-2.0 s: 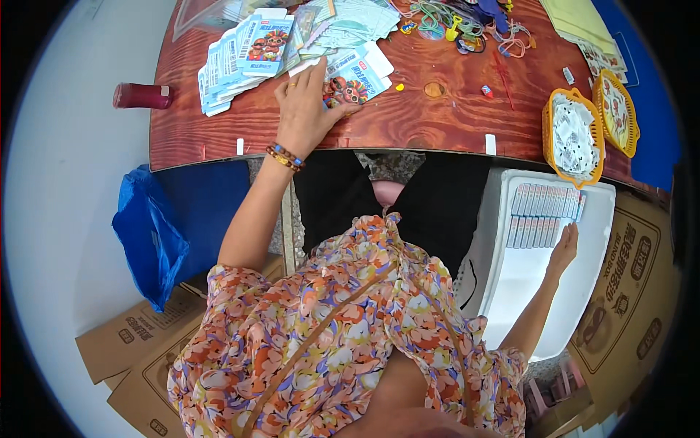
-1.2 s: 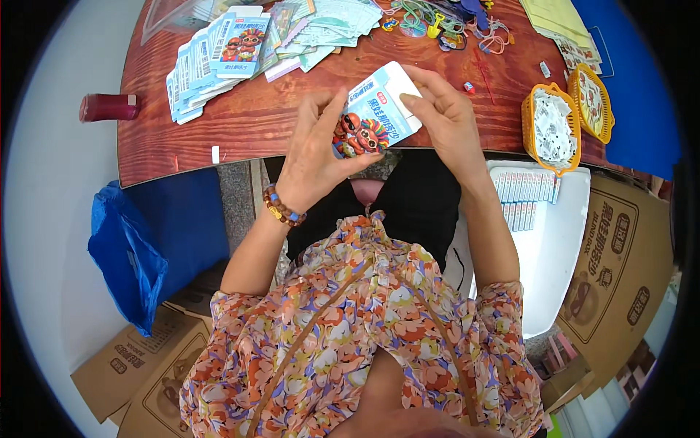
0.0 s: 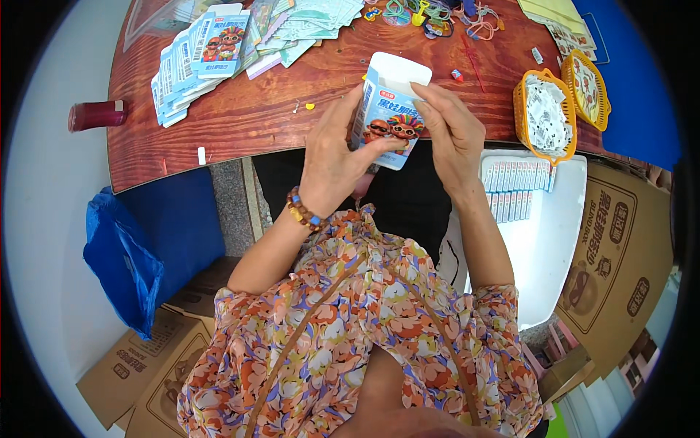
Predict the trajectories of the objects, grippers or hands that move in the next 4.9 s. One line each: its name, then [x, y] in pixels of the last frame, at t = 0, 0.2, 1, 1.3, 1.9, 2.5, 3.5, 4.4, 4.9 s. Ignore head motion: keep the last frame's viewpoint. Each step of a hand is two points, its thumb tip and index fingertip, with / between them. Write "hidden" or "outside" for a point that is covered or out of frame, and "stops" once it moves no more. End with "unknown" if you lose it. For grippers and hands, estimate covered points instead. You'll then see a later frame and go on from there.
light blue cartoon-printed carton: [392, 112] [394, 117] [386, 118] [384, 131] [381, 153] [384, 164] [385, 161] [384, 168] [386, 170]
left hand: [384, 129]/[369, 94] [389, 131]/[368, 95] [388, 138]/[367, 99] [378, 138]/[370, 101] [374, 155]/[366, 116] [379, 160]/[371, 118] [381, 159]/[368, 107] [379, 162]/[383, 115] [380, 163]/[380, 120]
right hand: [420, 107]/[413, 87] [422, 109]/[417, 88] [419, 115]/[412, 92] [420, 118]/[409, 99] [410, 132]/[399, 113] [413, 125]/[399, 109] [411, 143]/[397, 123] [418, 153]/[404, 130] [415, 157]/[406, 131]

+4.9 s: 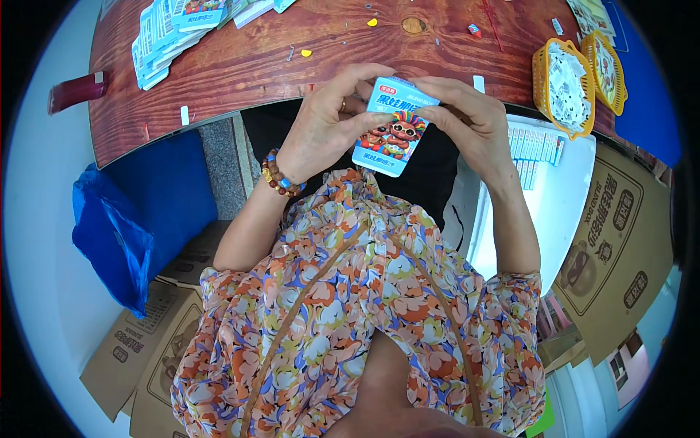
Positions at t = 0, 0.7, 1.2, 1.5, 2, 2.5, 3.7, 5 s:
light blue cartoon-printed carton: [394, 126] [390, 125] [404, 59] [375, 45] [277, 57] [274, 51] [321, 38] [337, 19]
pale blue card packet: hidden hidden hidden hidden outside outside [369, 20] outside
left hand: [386, 117]/[388, 70] [384, 113]/[394, 77] [350, 54]/[334, 8] [393, 97]/[326, 10] [303, 87]/[246, 47] [295, 80]/[240, 40] [323, 70]/[287, 7] [338, 56]/outside
right hand: [427, 113]/[418, 84] [425, 105]/[414, 85] [441, 54]/[422, 38] [380, 68]/[355, 61] outside outside outside outside

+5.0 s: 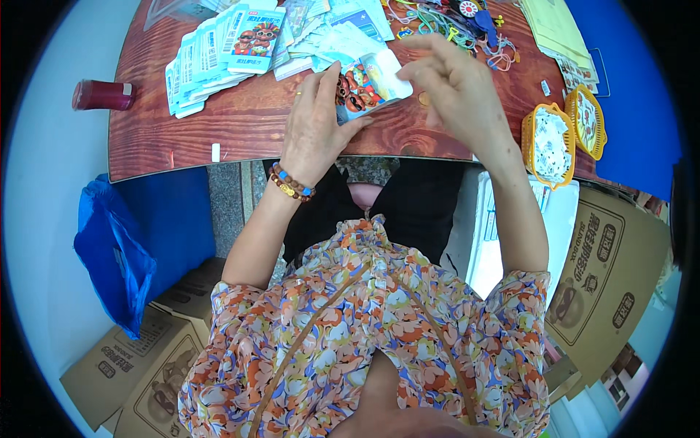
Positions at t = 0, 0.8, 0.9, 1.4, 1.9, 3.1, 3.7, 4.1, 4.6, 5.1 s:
light blue cartoon-printed carton: [366, 88] [362, 85] [363, 86] [363, 86] [379, 90] [375, 89] [381, 101] [392, 113] [377, 110] [348, 108]
small yellow plastic toy: [452, 34] [452, 34] [452, 34] [448, 43] [452, 49] hidden hidden hidden hidden hidden
dark red foil packet: hidden hidden hidden hidden hidden hidden [431, 44] [422, 82] [419, 93] [429, 105]
left hand: [362, 120]/[339, 64] [364, 118]/[338, 62] [362, 118]/[338, 64] [361, 118]/[333, 63] [375, 121]/[350, 67] [374, 123]/[344, 68] [395, 134]/[383, 72] [395, 151]/[396, 89] [378, 140]/[382, 96] [341, 137]/[366, 91]
right hand: [412, 70]/[402, 47] [408, 89]/[393, 58] [407, 93]/[391, 62] [458, 46]/[450, 33] [461, 49]/[454, 40] [470, 21]/[471, 18] [465, 43]/[455, 41] [431, 85]/[415, 70] [425, 91]/[414, 84] [431, 100]/[414, 96]

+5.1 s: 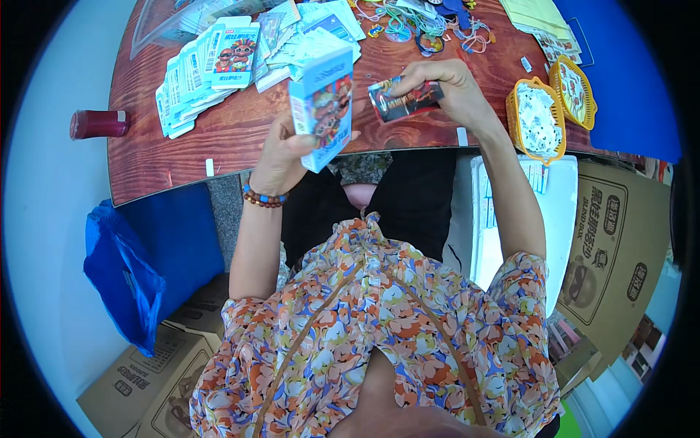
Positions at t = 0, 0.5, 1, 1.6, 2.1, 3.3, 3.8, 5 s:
light blue cartoon-printed carton: [324, 109] [348, 117] [363, 102] [364, 101] [368, 103] [428, 119] [432, 121] [474, 106]
dark red foil packet: [405, 96] [391, 100] [425, 78] [390, 88] [380, 84] [430, 110] [434, 112] hidden
left hand: [318, 137]/[341, 91] [353, 142]/[352, 99] [374, 136]/[341, 82] [372, 129]/[342, 77] [376, 129]/[350, 77] [423, 155]/[411, 92] [428, 156]/[414, 91] [456, 131]/[459, 77]
right hand: [407, 91]/[389, 89] [415, 91]/[391, 63] [444, 73]/[436, 60] [392, 84]/[393, 68] [389, 87]/[384, 71] [522, 115]/[529, 116] [515, 105]/[519, 106] [520, 110]/[520, 107]

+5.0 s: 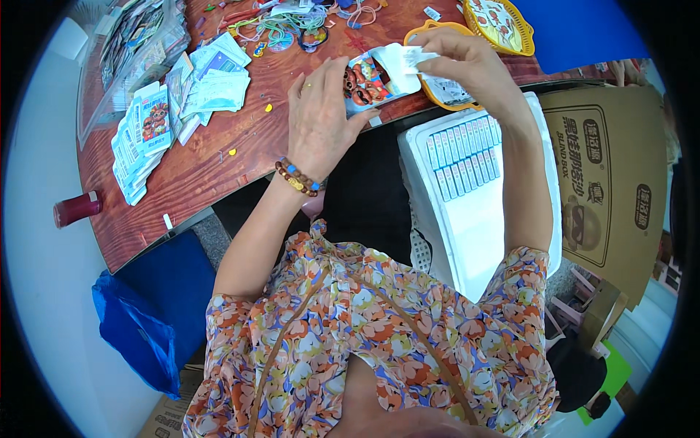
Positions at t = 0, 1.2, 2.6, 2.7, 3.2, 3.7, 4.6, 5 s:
light blue cartoon-printed carton: [374, 80] [339, 108] [313, 110] [311, 112] [301, 112] [283, 113] [301, 103] [306, 100]
dark red foil packet: hidden [336, 104] [310, 108] [307, 110] [295, 109] [295, 106] [296, 102] [304, 98]
yellow-backed sticker: hidden hidden [498, 9] [495, 8] [351, 38] outside [511, 22] [344, 68]
left hand: [368, 113]/[343, 60] [352, 144]/[321, 79] [328, 139]/[294, 83] [326, 140]/[291, 84] [311, 141]/[277, 91] [308, 137]/[263, 93] [318, 134]/[273, 91] [320, 130]/[275, 87]
right hand: [421, 64]/[423, 60] [489, 17]/[488, 15] [501, 6]/[506, 3] [499, 6]/[503, 2] [371, 40]/[365, 23] outside [518, 18]/[520, 13] [367, 54]/[365, 47]

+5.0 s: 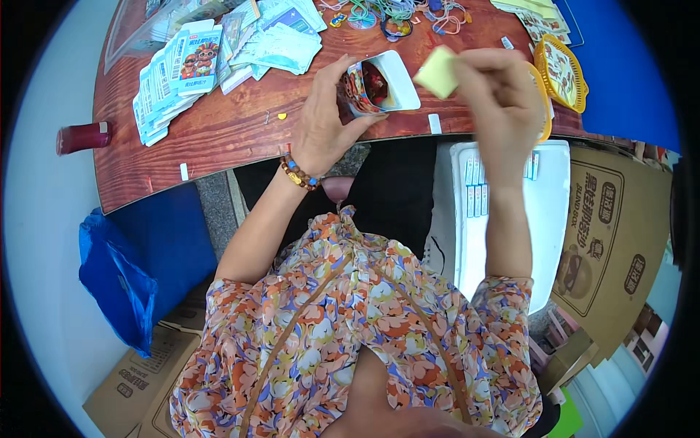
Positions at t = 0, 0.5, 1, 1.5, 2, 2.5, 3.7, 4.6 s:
light blue cartoon-printed carton: [375, 87] [361, 82] [358, 86] [361, 88] [354, 93] [355, 94] [360, 78] [363, 89]
dark red foil packet: [374, 83] [366, 74] [360, 79] [364, 80] hidden hidden [362, 67] [366, 76]
yellow-backed sticker: [439, 72] [368, 89] hidden hidden hidden hidden hidden hidden
left hand: [379, 119]/[348, 63] [370, 114]/[336, 60] [362, 114]/[331, 63] [360, 114]/[335, 64] [367, 118]/[335, 66] [366, 117]/[332, 65] [371, 110]/[333, 61] [384, 121]/[339, 72]
right hand: [465, 69]/[466, 61] [388, 101]/[387, 93] [374, 124]/[377, 103] [368, 121]/[375, 97] [355, 146]/[352, 124] [360, 144]/[352, 128] [403, 104]/[410, 78] [384, 110]/[388, 80]

